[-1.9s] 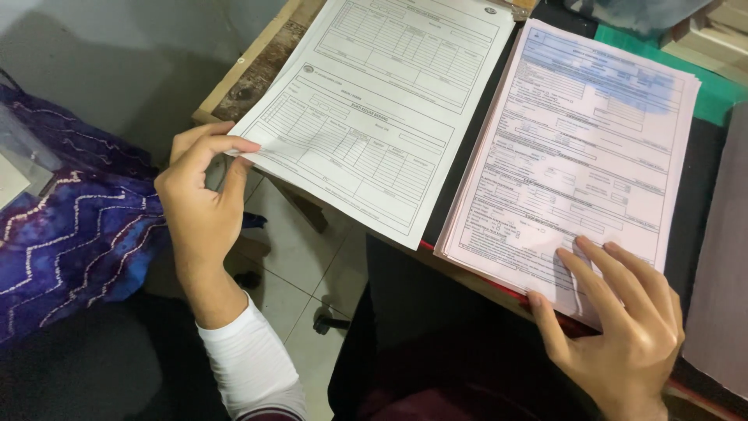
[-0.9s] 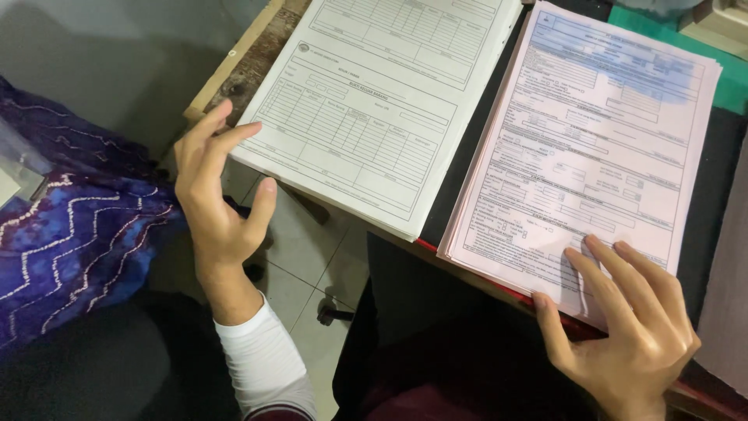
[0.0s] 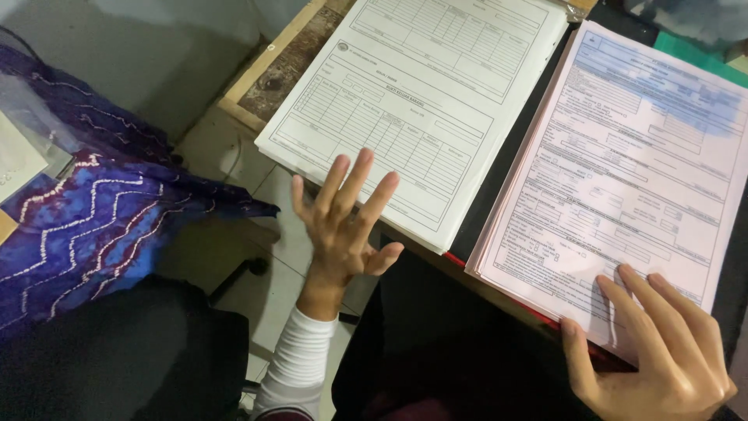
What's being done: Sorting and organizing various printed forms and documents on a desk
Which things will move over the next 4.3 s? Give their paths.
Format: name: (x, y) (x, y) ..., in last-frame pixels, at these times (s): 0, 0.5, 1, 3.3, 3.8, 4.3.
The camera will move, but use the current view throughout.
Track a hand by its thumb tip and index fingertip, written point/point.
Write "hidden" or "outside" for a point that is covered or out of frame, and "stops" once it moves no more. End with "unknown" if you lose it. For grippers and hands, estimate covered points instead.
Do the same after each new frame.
left hand: (397, 251)/(394, 179) (403, 239)/(395, 182) (440, 237)/(416, 193) (537, 312)/(546, 271) (539, 312)/(545, 272) (547, 316)/(553, 267)

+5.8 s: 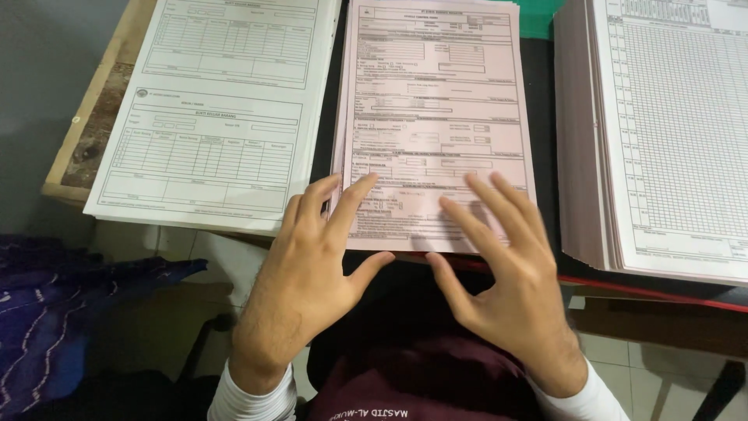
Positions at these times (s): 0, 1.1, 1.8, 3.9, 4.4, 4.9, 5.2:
left hand: (389, 258)/(371, 177) (376, 246)/(358, 190) (503, 101)/(467, 77) (525, 65)/(503, 22) (436, 233)/(444, 165) (452, 256)/(464, 222) (457, 273)/(462, 236)
right hand: (431, 253)/(444, 199) (450, 246)/(480, 198) (443, 259)/(472, 210) (437, 273)/(472, 220) (449, 268)/(474, 219) (449, 238)/(469, 194) (425, 212)/(440, 162)

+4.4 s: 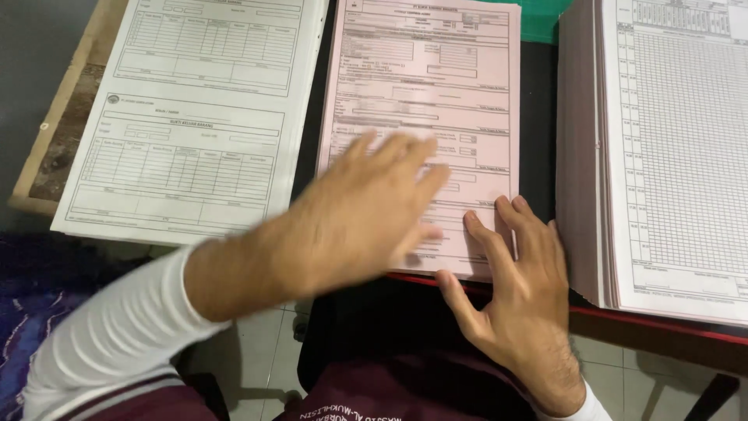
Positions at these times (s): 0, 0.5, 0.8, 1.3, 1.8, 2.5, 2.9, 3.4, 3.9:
white grid sheet: (692, 150) (692, 150) (692, 150) (692, 150) (692, 150) outside (716, 169) (353, 160) (182, 131)
left hand: (432, 233)/(442, 163) (447, 258)/(461, 223) (451, 275)/(458, 238) (454, 291)/(451, 231) (454, 305)/(456, 233) (470, 310)/(452, 233) (465, 284)/(457, 201) (274, 268)/(280, 249) (53, 224)/(45, 221)
right hand: (443, 270)/(471, 220) (444, 241)/(466, 194) (420, 213)/(438, 159) (436, 283)/(449, 213) (638, 271)/(669, 225) (747, 287)/outside (665, 300)/(660, 247) (493, 263)/(431, 257) (415, 237)/(404, 232)

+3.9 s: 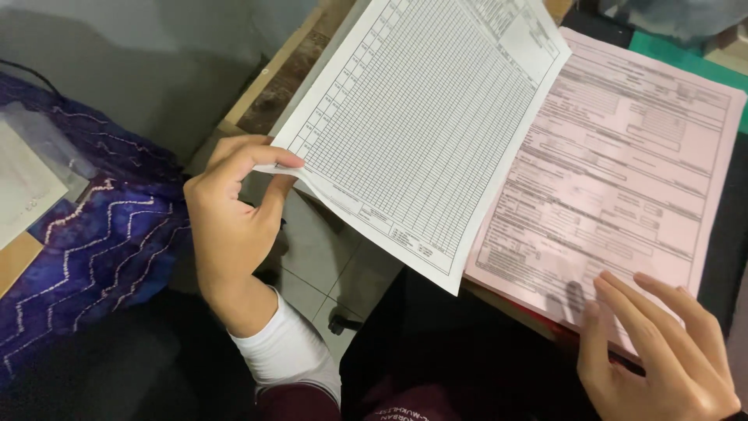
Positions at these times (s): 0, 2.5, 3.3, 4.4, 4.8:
white grid sheet: (418, 123) (395, 100) stops
pink docket form: outside outside outside (653, 212) (578, 190)
left hand: (290, 166)/(296, 163) (444, 261)/(417, 204) (554, 334)/(580, 294) unknown
right hand: (604, 291)/(599, 284) outside outside (572, 337)/(561, 283) (596, 360)/(668, 316)

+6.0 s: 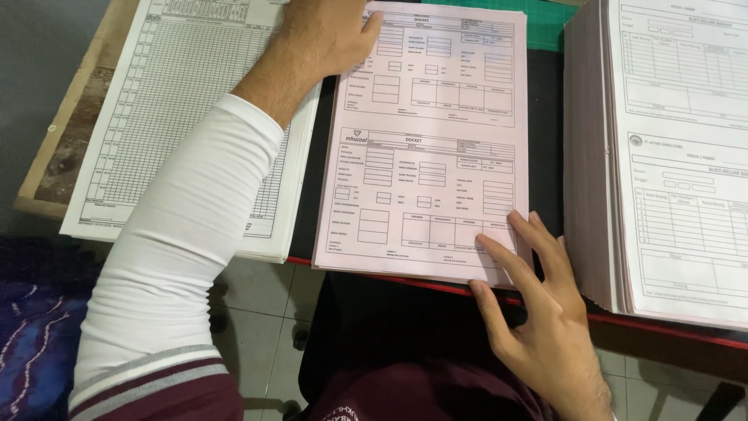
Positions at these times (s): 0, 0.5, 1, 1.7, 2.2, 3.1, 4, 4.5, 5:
white goods-issue form: (692, 143) (692, 143) (692, 143) (692, 143) outside (691, 149) (539, 164) (257, 159) (197, 141)
left hand: (380, 14)/(361, 11) (397, 23)/(357, 9) (445, 279)/(445, 267) (438, 271)/(439, 246) (441, 278)/(439, 252) (426, 272)/(425, 241) (455, 396)/(371, 168) (60, 242)/(42, 201) (27, 237)/(2, 207)
right hand: (479, 284)/(479, 240) (465, 288)/(476, 240) (467, 292)/(474, 258) (614, 270)/(645, 239) (731, 305)/(745, 230) (716, 295)/(697, 266) (489, 337)/(465, 290) (358, 244)/(342, 247) (442, 244)/(431, 239)

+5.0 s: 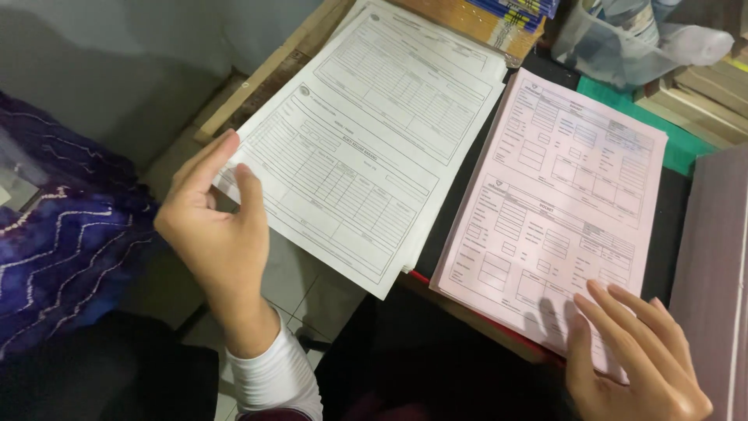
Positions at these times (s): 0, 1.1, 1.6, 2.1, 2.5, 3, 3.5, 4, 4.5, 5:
white goods-issue form: (368, 134) (372, 122) (386, 113) stops
pink ink-smudged sheet: outside outside outside outside outside outside outside (676, 231) (644, 222) (633, 218)
left hand: (237, 168)/(235, 137) (293, 162)/(258, 123) (396, 206)/(391, 173) (575, 324)/(569, 298) (571, 324)/(551, 301) (572, 325)/(553, 302) (574, 330)/(581, 262) (502, 277)/(527, 278) (500, 318)/(496, 273) (487, 305)/(474, 275)
right hand: (581, 306)/(578, 298) (598, 317)/(601, 308) unknown

